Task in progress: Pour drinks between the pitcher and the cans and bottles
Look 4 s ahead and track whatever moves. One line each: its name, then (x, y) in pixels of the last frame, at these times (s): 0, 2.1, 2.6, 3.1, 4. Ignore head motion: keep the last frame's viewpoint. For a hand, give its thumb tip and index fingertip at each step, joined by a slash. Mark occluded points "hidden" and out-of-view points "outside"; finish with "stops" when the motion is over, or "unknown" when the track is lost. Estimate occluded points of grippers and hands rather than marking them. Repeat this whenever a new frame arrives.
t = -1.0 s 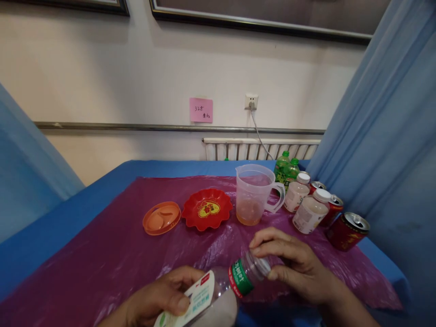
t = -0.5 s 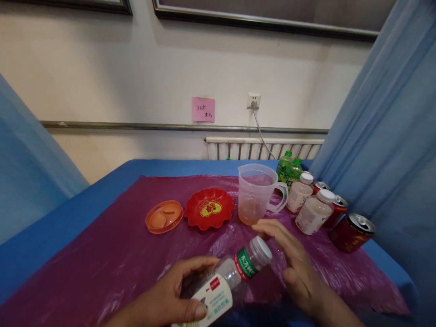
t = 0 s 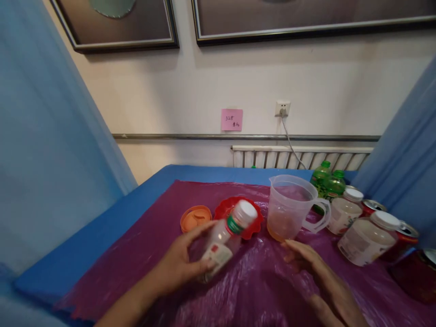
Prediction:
clear tea bottle with green neck band: (223, 243) (177, 174) stops
clear bottle with yellow lemon label: (367, 240) (364, 228) (351, 270) (276, 270) (252, 209)
white bottle cap: (386, 220) (386, 208) (400, 247) (304, 254) (343, 242)
left hand: (216, 265)/(219, 225) (199, 189)/(187, 169) (312, 313)/(304, 239) (276, 300)/(284, 256) (255, 227)/(250, 195)
right hand: (300, 292)/(293, 246) (371, 211)/(373, 208) (362, 250)/(362, 241) (317, 285)/(301, 236) (326, 244)/(316, 229)

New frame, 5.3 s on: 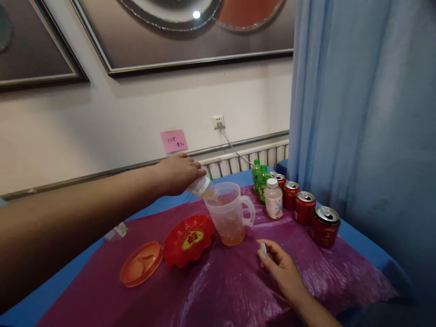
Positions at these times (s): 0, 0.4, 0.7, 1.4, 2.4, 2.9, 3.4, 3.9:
clear bottle with yellow lemon label: (198, 183) (210, 174) (206, 184) (172, 262) (159, 314) (161, 326) outside outside
white bottle cap: (263, 249) (262, 251) (254, 260) (205, 240) (175, 301) (179, 306) (168, 325) outside
left hand: (188, 183)/(203, 180) (216, 180)/(221, 189) (210, 184)/(217, 186) (190, 281)/(195, 237) (175, 324)/(189, 277) outside/(192, 286) outside outside
right hand: (259, 251)/(256, 244) (258, 256)/(256, 249) (251, 265)/(251, 248) (220, 243)/(220, 222) (212, 288)/(207, 282) (217, 298)/(208, 280) (217, 317)/(195, 298) outside/(189, 323)

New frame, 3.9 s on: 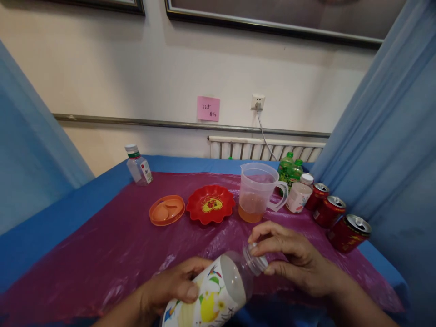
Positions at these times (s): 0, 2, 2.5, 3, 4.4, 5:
clear bottle with yellow lemon label: (213, 293) (122, 176) (131, 175) stops
clear bottle with pink grapefruit label: (300, 193) (300, 193) (295, 192) (312, 209) (237, 241) (220, 218)
white bottle cap: (258, 257) (115, 162) (119, 157) stops
white bottle cap: (307, 178) (307, 178) (304, 174) (331, 186) (259, 224) (280, 223)
left hand: (196, 300)/(223, 285) (135, 183)/(124, 184) unknown

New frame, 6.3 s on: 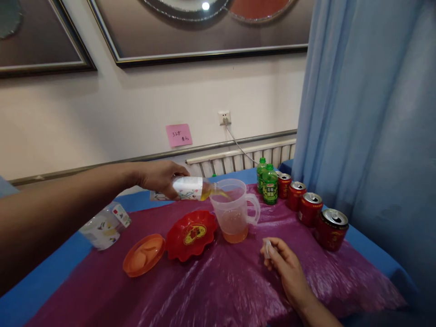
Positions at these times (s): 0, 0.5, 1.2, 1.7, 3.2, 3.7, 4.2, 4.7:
clear bottle with pink grapefruit label: (191, 188) (205, 174) (213, 176) (197, 199) (193, 308) outside (200, 322) (192, 323)
white bottle cap: (268, 249) (268, 249) (265, 254) (253, 245) (220, 272) (215, 296) (227, 283) (221, 288)
left hand: (176, 198)/(187, 187) (199, 175)/(208, 173) (209, 175)/(221, 179) (195, 217)/(197, 192) outside/(201, 282) outside outside/(206, 296) outside/(202, 296)
right hand: (268, 246)/(263, 244) (268, 246)/(263, 246) (267, 252)/(261, 243) (251, 251)/(252, 236) (223, 288)/(212, 268) (224, 316)/(207, 301) (222, 291)/(219, 268) (225, 304)/(212, 281)

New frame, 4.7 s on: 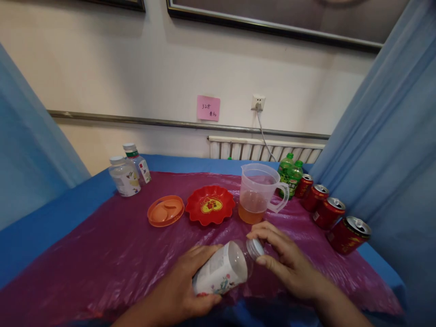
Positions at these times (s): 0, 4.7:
clear bottle with pink grapefruit label: (223, 269) (79, 199)
white bottle cap: (255, 248) (67, 179)
green plastic bottle: (294, 178) (257, 162)
left hand: (221, 302)/(228, 252) (185, 272)/(184, 236)
right hand: (258, 261)/(248, 241) (232, 165)/(244, 148)

